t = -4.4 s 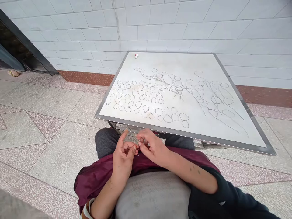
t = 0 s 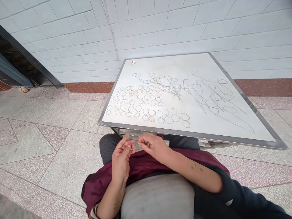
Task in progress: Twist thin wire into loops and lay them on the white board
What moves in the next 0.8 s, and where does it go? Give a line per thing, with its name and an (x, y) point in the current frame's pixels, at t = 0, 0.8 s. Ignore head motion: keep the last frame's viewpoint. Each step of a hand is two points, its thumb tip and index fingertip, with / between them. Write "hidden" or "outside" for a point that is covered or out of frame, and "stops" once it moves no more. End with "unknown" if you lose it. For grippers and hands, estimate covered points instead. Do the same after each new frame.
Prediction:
left hand: (131, 144)/(128, 136) (132, 140)/(132, 132)
right hand: (141, 143)/(140, 146) (140, 150)/(137, 151)

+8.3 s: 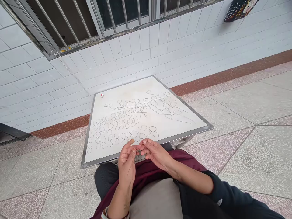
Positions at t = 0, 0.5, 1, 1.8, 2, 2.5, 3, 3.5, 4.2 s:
thin wire piece: (139, 150) (139, 160) (138, 157) (135, 154) (135, 154) (138, 154) (139, 158) (140, 161) (140, 161)
left hand: (134, 149)/(133, 140) (136, 150)/(133, 142) (132, 149)/(127, 140) (129, 150)/(118, 140) (129, 152)/(118, 140) (135, 156)/(127, 141) (136, 160)/(130, 142) (136, 161)/(133, 143) (136, 160)/(135, 145)
right hand: (143, 141)/(141, 145) (141, 144)/(140, 148) (140, 160)/(135, 158) (146, 154)/(138, 155) (145, 148)/(138, 141) (143, 151)/(133, 144) (142, 152)/(136, 153) (141, 159)/(138, 161) (141, 158)/(138, 158)

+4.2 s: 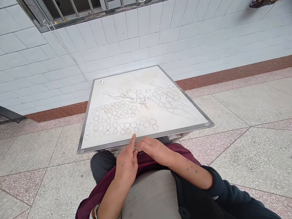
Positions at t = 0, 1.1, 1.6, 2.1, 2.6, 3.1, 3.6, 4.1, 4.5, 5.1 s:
thin wire piece: (139, 151) (134, 149) (134, 148) (134, 149) (131, 149) (132, 148) (132, 148) (131, 150) stops
left hand: (135, 150)/(134, 135) (131, 147)/(127, 137) (130, 147)/(126, 135) (130, 148)/(128, 135) (127, 149)/(123, 134) (129, 148)/(127, 137) (128, 148)/(125, 137) (126, 148)/(122, 137) (128, 148)/(125, 137) (128, 150)/(123, 137)
right hand: (140, 149)/(136, 148) (136, 145)/(137, 148) (138, 145)/(136, 148) (136, 147)/(134, 149) (135, 143)/(129, 142) (135, 145)/(135, 145) (135, 145)/(136, 146) (134, 152)/(132, 141) (133, 151)/(134, 154) (132, 151)/(133, 155)

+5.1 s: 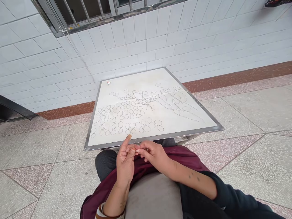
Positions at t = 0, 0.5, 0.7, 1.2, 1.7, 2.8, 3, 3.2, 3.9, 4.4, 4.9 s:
thin wire piece: (136, 150) (136, 149) (137, 150) (137, 151) (134, 150) (131, 152) (131, 155) (133, 158) (137, 158) stops
left hand: (134, 148)/(129, 136) (132, 148)/(127, 136) (135, 149)/(128, 136) (136, 150)/(130, 137) (131, 150)/(125, 138) (126, 149)/(124, 140) (127, 148)/(128, 141) (131, 149)/(132, 143) (136, 152)/(134, 144) (135, 152)/(132, 144) (136, 153)/(133, 146)
right hand: (137, 150)/(138, 154) (139, 149)/(137, 142) (138, 147)/(135, 143) (136, 148)/(132, 149) (137, 147)/(132, 148) (139, 143)/(132, 141) (137, 146)/(130, 144) (136, 148)/(129, 145) (137, 147)/(134, 144) (136, 148)/(137, 148) (134, 149)/(136, 150)

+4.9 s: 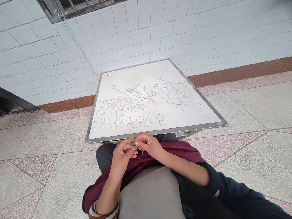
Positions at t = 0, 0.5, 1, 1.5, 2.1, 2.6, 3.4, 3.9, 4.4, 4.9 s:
thin wire piece: (138, 150) (133, 148) (135, 147) (136, 145) (136, 147) (135, 147) (132, 142) (128, 142) (131, 140) (132, 140)
left hand: (137, 147)/(134, 140) (133, 144)/(130, 137) (133, 145)/(129, 138) (134, 144)/(131, 136) (133, 145)/(128, 137) (132, 146)/(126, 136) (129, 142)/(126, 137) (127, 142)/(123, 136) (129, 138)/(123, 133) (131, 138)/(125, 132)
right hand: (135, 143)/(137, 144) (135, 148)/(134, 147) (139, 146)/(134, 148) (140, 146)/(136, 147) (138, 147)/(136, 146) (139, 148)/(133, 145) (138, 147)/(134, 145) (135, 150)/(135, 152) (133, 147)/(132, 142) (134, 146)/(132, 137)

